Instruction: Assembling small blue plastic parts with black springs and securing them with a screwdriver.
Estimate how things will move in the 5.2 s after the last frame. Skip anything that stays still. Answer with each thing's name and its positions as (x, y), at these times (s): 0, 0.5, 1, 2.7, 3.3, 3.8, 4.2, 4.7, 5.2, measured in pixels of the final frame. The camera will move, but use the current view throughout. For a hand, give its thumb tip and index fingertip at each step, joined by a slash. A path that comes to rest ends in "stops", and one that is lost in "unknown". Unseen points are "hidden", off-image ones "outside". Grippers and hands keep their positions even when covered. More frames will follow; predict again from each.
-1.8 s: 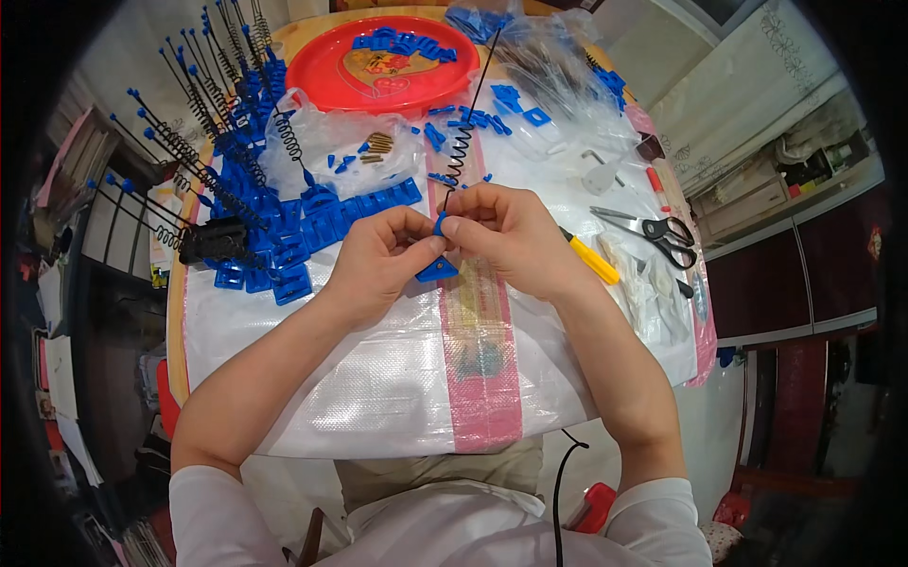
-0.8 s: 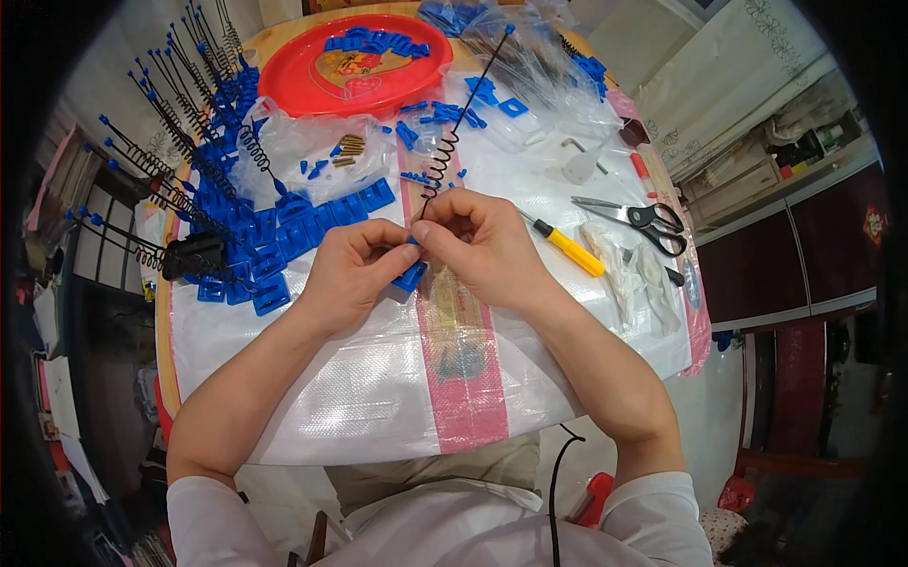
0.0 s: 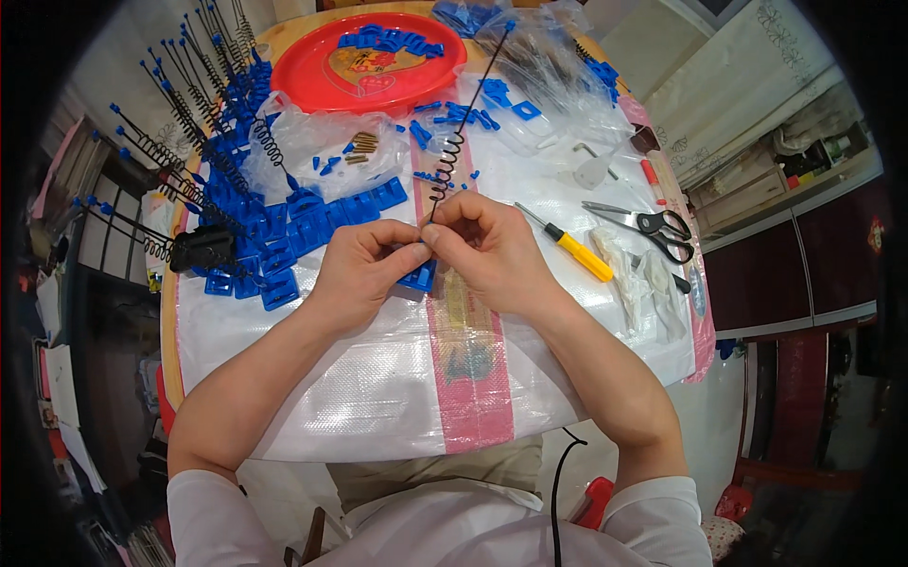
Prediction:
right hand: (429, 236)/(436, 232) (436, 230)/(437, 230) (438, 227)/(434, 230) (437, 223)/(430, 224) stops

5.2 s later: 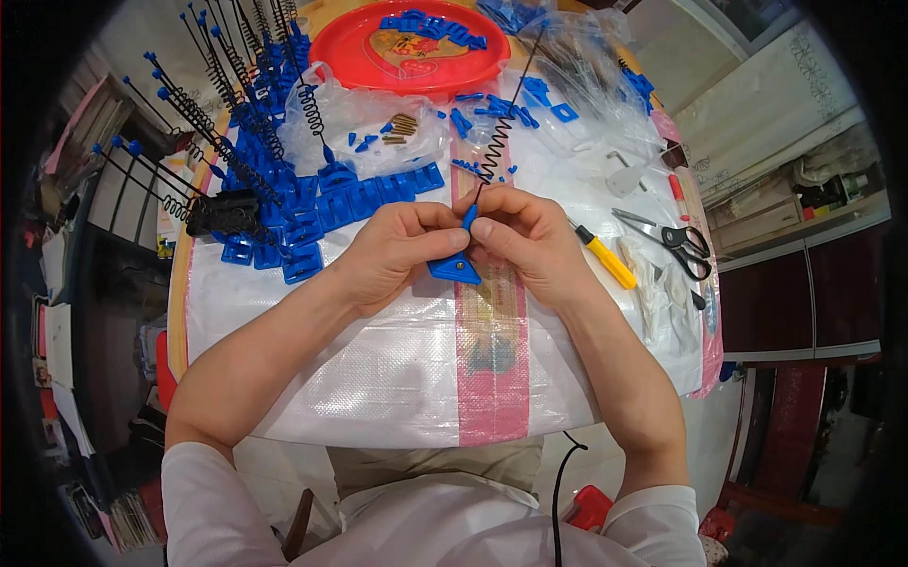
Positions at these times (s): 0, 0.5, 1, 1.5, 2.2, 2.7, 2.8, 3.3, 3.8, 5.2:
right hand: (475, 222)/(462, 211) (483, 210)/(465, 211) (481, 212)/(476, 216) (479, 213)/(474, 221) (477, 213)/(472, 220) (475, 214)/(467, 220) (475, 213)/(467, 219) (476, 213)/(462, 213) (482, 208)/(467, 215) (485, 205)/(472, 208)

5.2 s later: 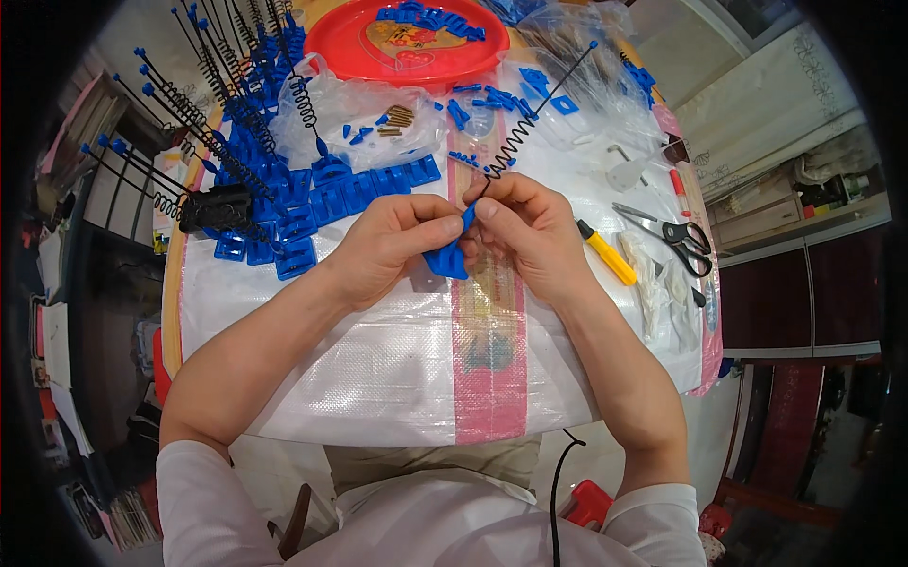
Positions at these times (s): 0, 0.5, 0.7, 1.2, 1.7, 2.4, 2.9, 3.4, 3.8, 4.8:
black spring antenna with blue base: (506, 152) (522, 164) (544, 162) (540, 170) (520, 157) (522, 157) (526, 159) (518, 156) stops
left hand: (459, 221)/(474, 228) (452, 219)/(463, 221) (458, 224)/(463, 196) (455, 222)/(453, 202) (454, 225)/(459, 222) (459, 223)/(464, 222) (460, 225)/(468, 229) stops
right hand: (482, 198)/(469, 202) (479, 206)/(471, 202) (488, 199)/(482, 186) (481, 204)/(477, 191) (475, 210)/(468, 208) stops

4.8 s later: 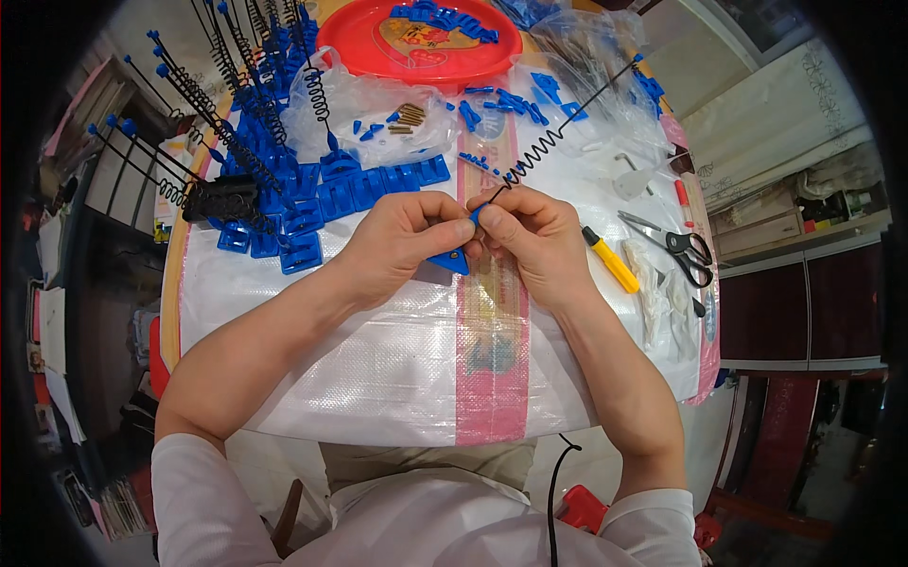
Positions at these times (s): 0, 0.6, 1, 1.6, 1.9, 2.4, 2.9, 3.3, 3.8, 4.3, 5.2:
black spring antenna with blue base: (529, 159) (526, 161) (534, 166) (558, 166) (494, 173) (335, 184) (328, 186) (331, 188) (323, 189) stops
left hand: (469, 228)/(476, 236) (465, 224)/(478, 228) (475, 236)/(487, 231) (500, 403)/(494, 387) (502, 495)/(506, 482) (521, 487)/(531, 478) (533, 485)/(553, 474) stops
right hand: (486, 211)/(474, 214) (478, 215)/(469, 215) (495, 208)/(488, 206) (528, 179)/(522, 171) (470, 203)/(472, 195) (347, 215)/(364, 207) (344, 224)/(355, 213) (351, 241)/(357, 220) (344, 237)/(350, 213) stops

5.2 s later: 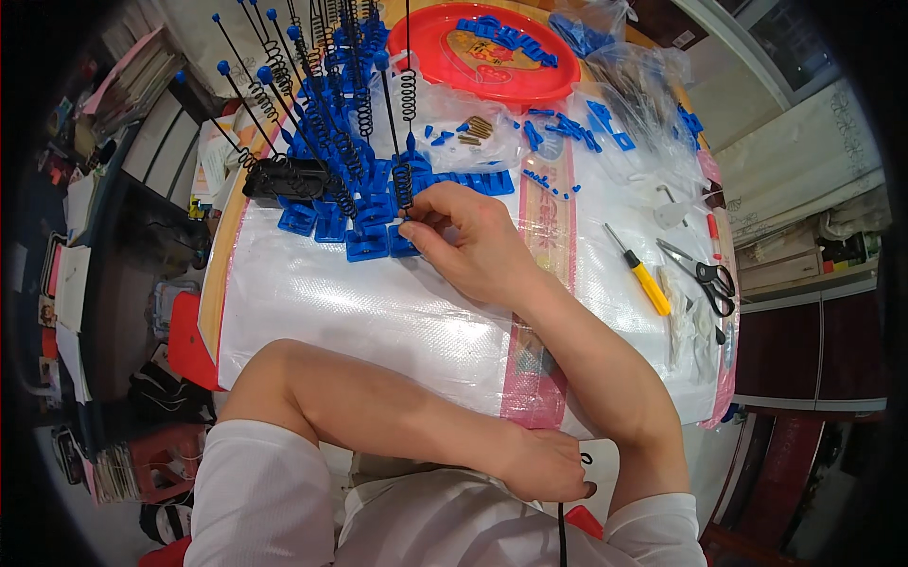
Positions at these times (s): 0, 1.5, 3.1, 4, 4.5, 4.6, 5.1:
blue square plastic base: (501, 183) (501, 183) (552, 207) (524, 233) (528, 247) (520, 243) (525, 259)
left hand: (554, 491)/(573, 480) (610, 482)/(602, 474) (545, 279)/(526, 301) (518, 240)/(533, 229) (517, 238)/(528, 222) (514, 237)/(525, 216) (525, 266)/(536, 237)
right hand: (411, 232)/(417, 217) (666, 391)/(665, 397) (552, 216)/(570, 213) (545, 258)/(558, 254) (546, 258)/(555, 250) (550, 251)/(563, 247) (560, 229)/(573, 236)

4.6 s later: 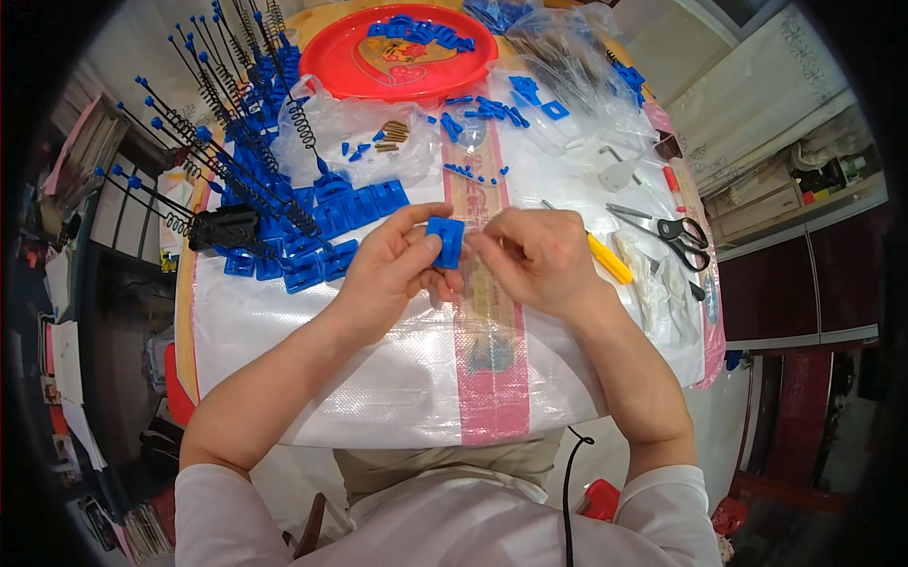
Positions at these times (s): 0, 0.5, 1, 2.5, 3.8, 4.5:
blue square plastic base: (444, 242) (452, 258) (454, 268) (451, 272) (428, 253) (441, 269)
small blue plastic peg: (363, 147) (363, 147) (363, 147) hidden (454, 140) (459, 246)
left hand: (438, 238)/(451, 213) (455, 265)/(465, 231) (457, 276)/(472, 242) (462, 281)/(477, 254) (439, 232)/(451, 224) (448, 242)/(468, 243)
right hand: (477, 245)/(490, 237) (486, 219)/(502, 223) (509, 166)/(510, 154) (369, 140)/(362, 131) (463, 154)/(461, 139) (464, 257)/(460, 236)

